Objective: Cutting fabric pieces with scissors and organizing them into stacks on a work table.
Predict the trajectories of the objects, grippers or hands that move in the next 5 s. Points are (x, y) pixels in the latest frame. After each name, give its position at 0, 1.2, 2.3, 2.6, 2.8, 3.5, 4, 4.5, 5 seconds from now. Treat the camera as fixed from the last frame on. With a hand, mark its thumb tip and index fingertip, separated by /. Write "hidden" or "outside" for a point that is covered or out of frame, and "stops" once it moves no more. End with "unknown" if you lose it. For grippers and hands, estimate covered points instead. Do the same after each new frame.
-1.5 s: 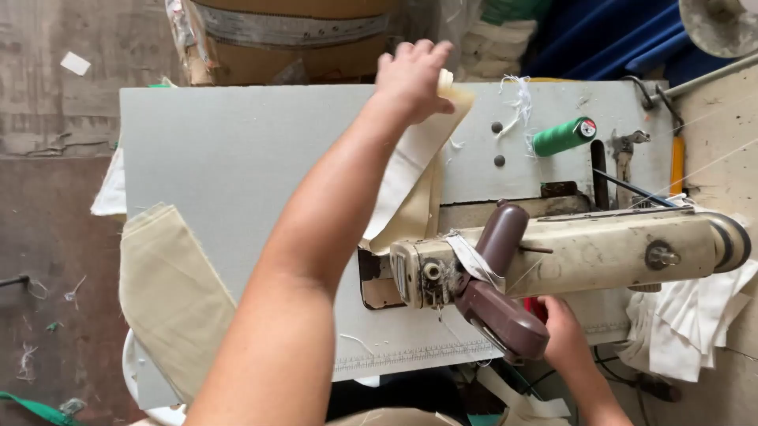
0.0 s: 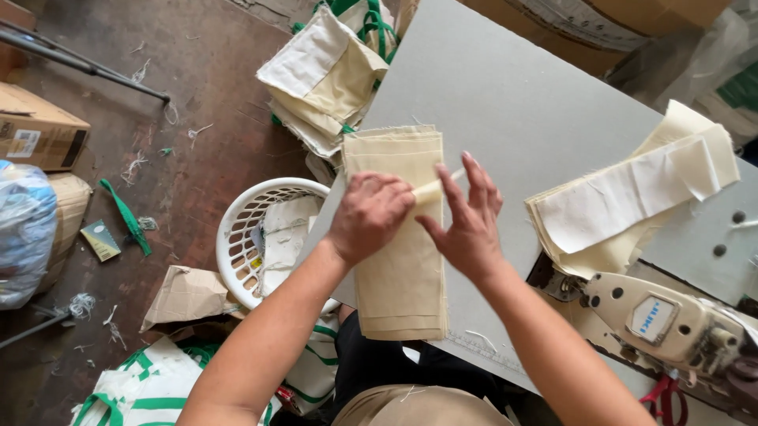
cream fabric rectangle: (405, 231) (376, 235) (497, 205) (491, 199) (489, 197) (489, 215) stops
cream fabric rectangle: hidden hidden (392, 233) (392, 233) (392, 233) (392, 233) (386, 231) (508, 222) (503, 201)
left hand: (411, 201)/(414, 198) (379, 180)/(369, 174) (473, 272)/(473, 285) (472, 275)/(471, 289) (469, 273)/(469, 288) (377, 157)/(367, 130) (386, 204)/(383, 202) (560, 70)/(558, 74) (510, 99)/(510, 102)
right hand: (417, 214)/(439, 168) (391, 175)/(403, 167) (496, 131)/(505, 137) (489, 123)/(495, 126) (482, 122)/(494, 127) (403, 212)/(404, 201) (412, 230)/(453, 163) (528, 335)/(521, 301) (526, 278)/(538, 277)

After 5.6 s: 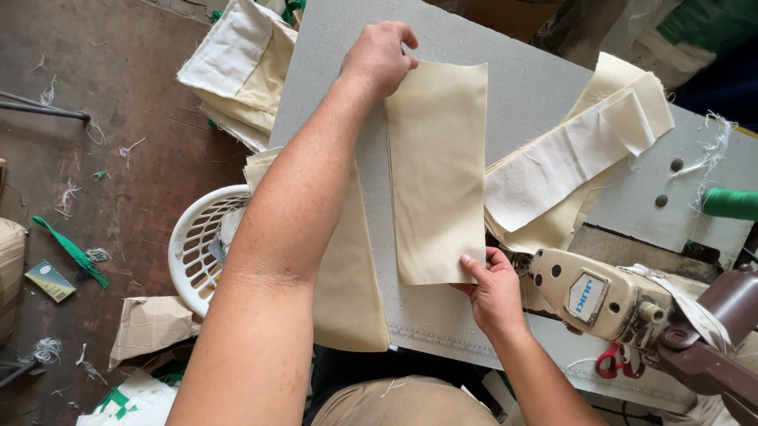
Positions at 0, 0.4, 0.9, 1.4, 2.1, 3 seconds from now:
cream fabric rectangle: (411, 212) (411, 212) (411, 212) (411, 212) (411, 212) (424, 235)
cream fabric rectangle: (438, 174) (442, 170) (442, 178) (325, 230) (237, 308) (201, 343)
left hand: (413, 60)/(413, 50) (336, 127)/(332, 103) (338, 202)/(310, 170) (272, 282)/(236, 251) (210, 362)/(190, 357) (170, 371)/(155, 357)
right hand: (465, 255)/(475, 251) (467, 256)/(476, 250) (474, 265)/(480, 254) (444, 310)/(442, 279) (394, 262)/(400, 223) (451, 235)/(456, 235)

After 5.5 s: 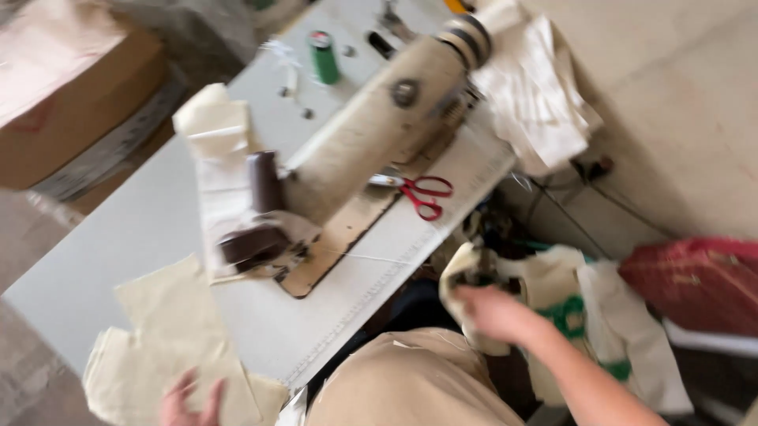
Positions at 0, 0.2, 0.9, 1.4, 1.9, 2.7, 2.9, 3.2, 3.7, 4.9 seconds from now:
stack of cream fabric rectangles: (124, 379) (124, 379) (124, 379) (124, 379) (124, 379) (124, 379) (124, 379) (124, 379) (124, 379) (205, 391)
cream fabric rectangle: (468, 296) (331, 328) outside outside outside outside outside stops
left hand: (241, 379)/(213, 364) (337, 411)/(281, 349) outside outside outside outside outside outside outside (120, 406)/(104, 407)
right hand: (471, 309)/(454, 297) (347, 381)/(364, 379) outside outside outside outside outside outside (210, 393)/(190, 373) (245, 419)/(218, 424)

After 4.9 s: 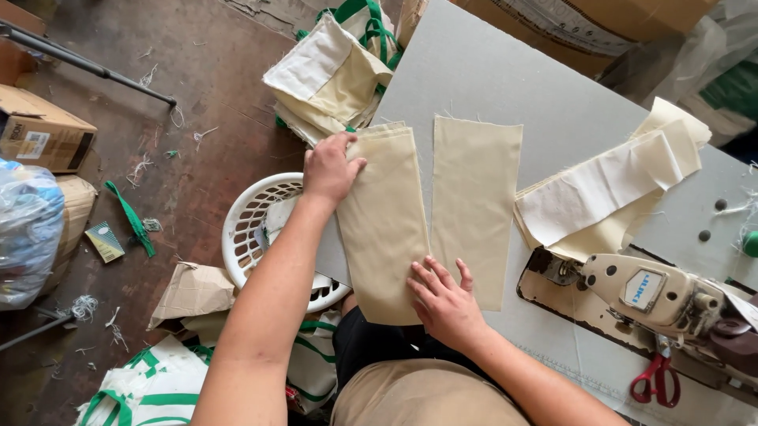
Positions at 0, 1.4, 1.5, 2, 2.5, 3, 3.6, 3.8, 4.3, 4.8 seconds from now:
stack of cream fabric rectangles: (384, 225) (391, 247) stops
cream fabric rectangle: (384, 225) (380, 213) (388, 211) (377, 213) (370, 211) (415, 195) (522, 230) (499, 232) (490, 223) (503, 216)
left hand: (363, 160)/(356, 143) (376, 181)/(377, 177) (389, 208)/(392, 199) (347, 143)/(348, 146) (352, 129)/(351, 133) (406, 113)/(411, 48) (520, 126)/(531, 100) (489, 141)/(497, 122) (471, 127)/(479, 108) (478, 105)/(492, 89)
right hand: (416, 302)/(409, 281) (399, 235)/(416, 197) (399, 212)/(420, 161) (390, 175)/(394, 168) (388, 171)/(395, 150) (455, 240)/(426, 204) (538, 301)/(523, 286) (524, 292)/(514, 282) (519, 285)/(519, 284) (536, 289)/(539, 293)

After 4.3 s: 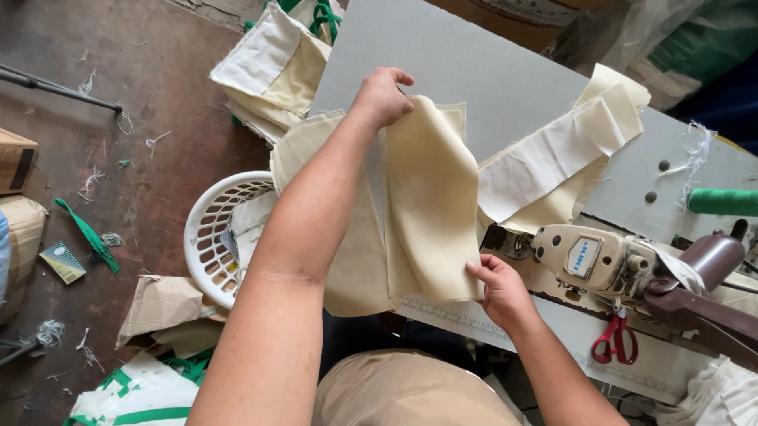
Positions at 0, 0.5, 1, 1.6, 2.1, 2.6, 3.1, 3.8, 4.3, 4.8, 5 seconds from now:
stack of cream fabric rectangles: (352, 243) (352, 243) (352, 243) (352, 243) (352, 243) (352, 243) (352, 243) (352, 243) (352, 243) (325, 213) (301, 219)
cream fabric rectangle: (435, 201) (444, 193) (433, 190) (425, 184) (424, 185) (424, 187) (425, 191) (425, 191) (419, 184) stops
cream fabric rectangle: (352, 243) (352, 243) (352, 243) (352, 243) (352, 243) (352, 243) (352, 243) (352, 243) (352, 243) (343, 212) (343, 215)
left hand: (405, 104)/(412, 84) (405, 80)/(419, 62) (400, 91)/(412, 74) (386, 86)/(406, 73) (388, 87)/(407, 75) (393, 95)/(410, 77) (394, 99)/(411, 75) (398, 96)/(411, 74) (321, 97)/(325, 83) (287, 149)/(280, 146) (283, 161)/(272, 138)
right hand: (470, 261)/(471, 260) (485, 264)/(488, 267) (467, 258)/(471, 259) (452, 254)/(455, 257) (451, 259)/(455, 259) (452, 263)/(457, 263) (453, 266)/(457, 262) (454, 264)/(457, 261) (456, 260)/(469, 252) (347, 261)/(338, 247) (327, 222)/(318, 201)

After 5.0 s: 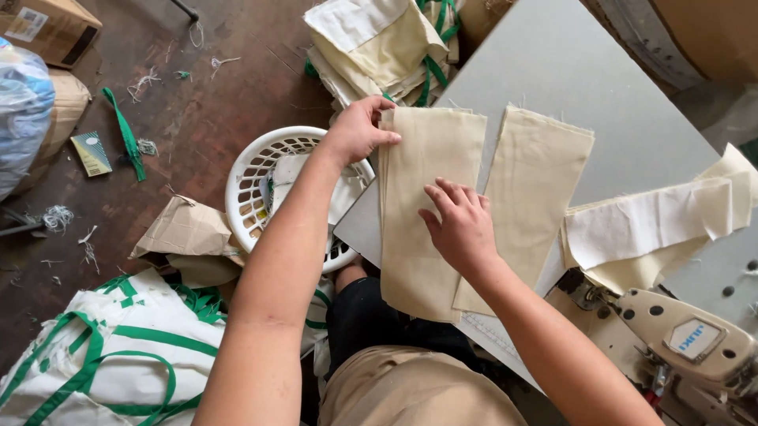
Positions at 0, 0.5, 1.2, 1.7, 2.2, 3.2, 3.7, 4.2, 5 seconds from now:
stack of cream fabric rectangles: (426, 211) (375, 206) stops
cream fabric rectangle: (527, 207) (527, 207) (527, 207) (527, 207) (527, 207) (527, 207) (527, 207) (527, 216) (568, 200)
cream fabric rectangle: (426, 211) (414, 210) (406, 208) (400, 196) (415, 151) (445, 217) outside (717, 267) (737, 266)
left hand: (403, 140)/(397, 113) (397, 135)/(392, 123) (398, 131)/(387, 137) (390, 132)/(381, 119) (410, 152)/(409, 150) (398, 124)/(393, 115) (529, 93)/(529, 83) (511, 122)/(516, 126) (594, 150)/(667, 216)
right hand: (426, 217)/(428, 194) (412, 125)/(417, 101) (412, 126)/(404, 113) (410, 114)/(412, 110) (456, 57)/(457, 40) (511, 275)/(507, 260) outside outside outside

